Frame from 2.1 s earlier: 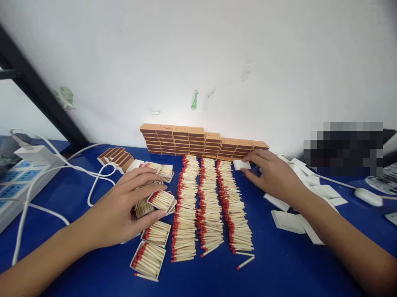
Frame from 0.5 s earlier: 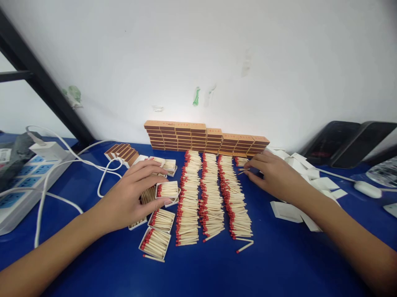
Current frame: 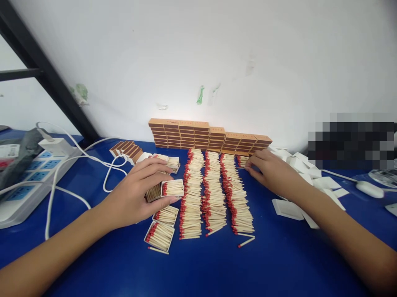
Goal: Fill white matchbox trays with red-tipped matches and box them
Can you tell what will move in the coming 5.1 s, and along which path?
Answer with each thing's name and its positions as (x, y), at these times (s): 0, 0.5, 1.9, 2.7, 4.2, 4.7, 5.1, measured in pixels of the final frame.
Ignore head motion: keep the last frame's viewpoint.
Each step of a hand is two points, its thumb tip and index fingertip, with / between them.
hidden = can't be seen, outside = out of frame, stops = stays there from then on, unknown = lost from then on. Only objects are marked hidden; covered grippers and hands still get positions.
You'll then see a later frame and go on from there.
white matchbox tray: (172, 188) (173, 189) (252, 171) (248, 165) (250, 161) (289, 151) hidden
right hand: (247, 166)/(248, 170) (249, 165)/(251, 168) (255, 174)/(255, 166) (253, 164)/(251, 161) (253, 166)/(252, 157) (283, 158)/(291, 150) (253, 175)/(254, 176)

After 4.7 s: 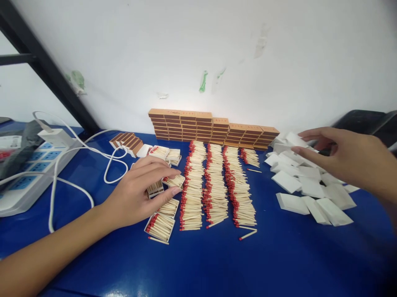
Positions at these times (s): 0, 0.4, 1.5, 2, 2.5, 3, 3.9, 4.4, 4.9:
white matchbox tray: (174, 181) (174, 181) (174, 181) (174, 181) (174, 181) (174, 181) (176, 181) (173, 179) (190, 202)
red-tipped match: (159, 241) (159, 241) (159, 241) (159, 241) (159, 241) (153, 246) hidden hidden hidden
left hand: (176, 188)/(181, 176) (175, 185)/(181, 173) (174, 184)/(179, 172) (161, 239)/(168, 203) (162, 243)/(166, 221) (166, 218)/(179, 197) (173, 193)/(178, 187) (172, 186)/(180, 168) (188, 216)/(193, 183)
right hand: (289, 149)/(298, 142) (255, 168)/(257, 169) (246, 230)/(259, 234) (236, 215)/(252, 224) (234, 213)/(248, 220) (167, 253)/(167, 253) (228, 214)/(230, 220) (229, 202)/(224, 204) (199, 213)/(190, 191)

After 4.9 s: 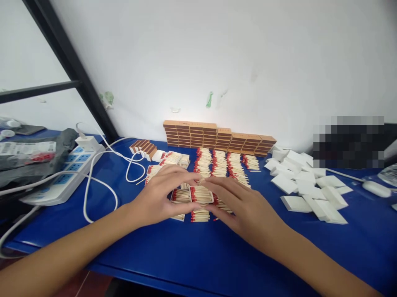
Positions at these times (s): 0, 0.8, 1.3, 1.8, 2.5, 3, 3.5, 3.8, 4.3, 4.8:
white matchbox tray: (202, 195) (260, 175) (257, 170) (257, 166) (257, 166) (257, 168) (263, 163) (292, 161) hidden hidden
white matchbox tray: hidden hidden hidden hidden hidden hidden hidden hidden (171, 167) (168, 180)
left hand: (200, 205)/(205, 177) (191, 193)/(196, 166) (190, 190)/(196, 168) (191, 189)/(199, 170) (190, 187)/(199, 174) (189, 186)/(198, 174) (189, 187)/(197, 174) (190, 186)/(197, 175) (179, 172)/(183, 161) (165, 187)/(180, 178)
right hand: (209, 204)/(202, 186) (261, 182)/(261, 174) (258, 173)/(261, 170) (260, 165)/(263, 169) (258, 171)/(255, 162) (259, 170)/(258, 163) (262, 167)/(264, 160) (286, 163)/(292, 157) (261, 174)/(267, 179) (259, 171)/(261, 175)

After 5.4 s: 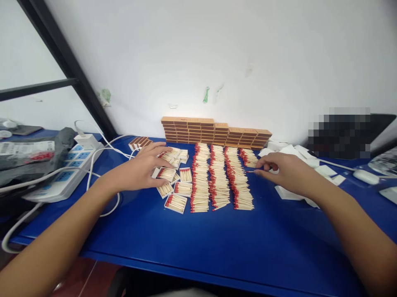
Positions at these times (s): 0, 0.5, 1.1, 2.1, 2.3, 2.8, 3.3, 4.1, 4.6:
white matchbox tray: (166, 174) (174, 171) (197, 194) (254, 181) (262, 179) (262, 179) (264, 180) (257, 167) (255, 166)
left hand: (168, 180)/(173, 171) (177, 177)/(181, 166) (200, 207)/(206, 174) (193, 187)/(197, 169) (193, 187)/(197, 170) (192, 187)/(196, 171) (191, 185)/(195, 171) (191, 185)/(196, 172) (191, 185)/(198, 173)
right hand: (257, 171)/(258, 172) (255, 165)/(259, 169) (207, 205)/(200, 185) unknown

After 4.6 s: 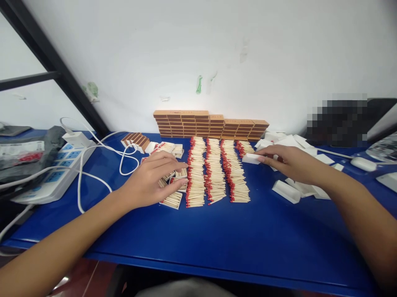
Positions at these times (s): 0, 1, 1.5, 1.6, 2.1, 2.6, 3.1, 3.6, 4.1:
white matchbox tray: (251, 158) (250, 156) (251, 153) (251, 152) (283, 140) hidden hidden hidden hidden
right hand: (256, 157)/(254, 158) (250, 161)/(252, 154) (251, 158)/(253, 151) (252, 157)/(254, 150) (276, 145)/(284, 138) (267, 160)/(267, 157) (251, 170)/(255, 164) (250, 161)/(252, 161) (250, 158)/(253, 161)

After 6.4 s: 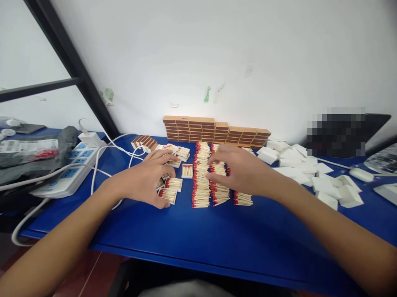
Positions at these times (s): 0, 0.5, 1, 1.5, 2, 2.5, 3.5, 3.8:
white matchbox tray: (187, 171) (184, 174) (179, 171) (180, 170) (262, 171) (256, 174) (255, 168) (256, 168)
left hand: (166, 204)/(170, 183) (177, 204)/(175, 180) (182, 171)/(175, 166) (181, 175)/(176, 170) (180, 166)/(179, 161) (181, 166)/(182, 164) stops
right hand: (208, 173)/(211, 167) (193, 180)/(179, 172) (177, 176)/(184, 174) (179, 177)/(184, 172) (259, 175)/(260, 168) (257, 177)/(252, 172) (259, 163)/(258, 160) (257, 174)/(253, 164)

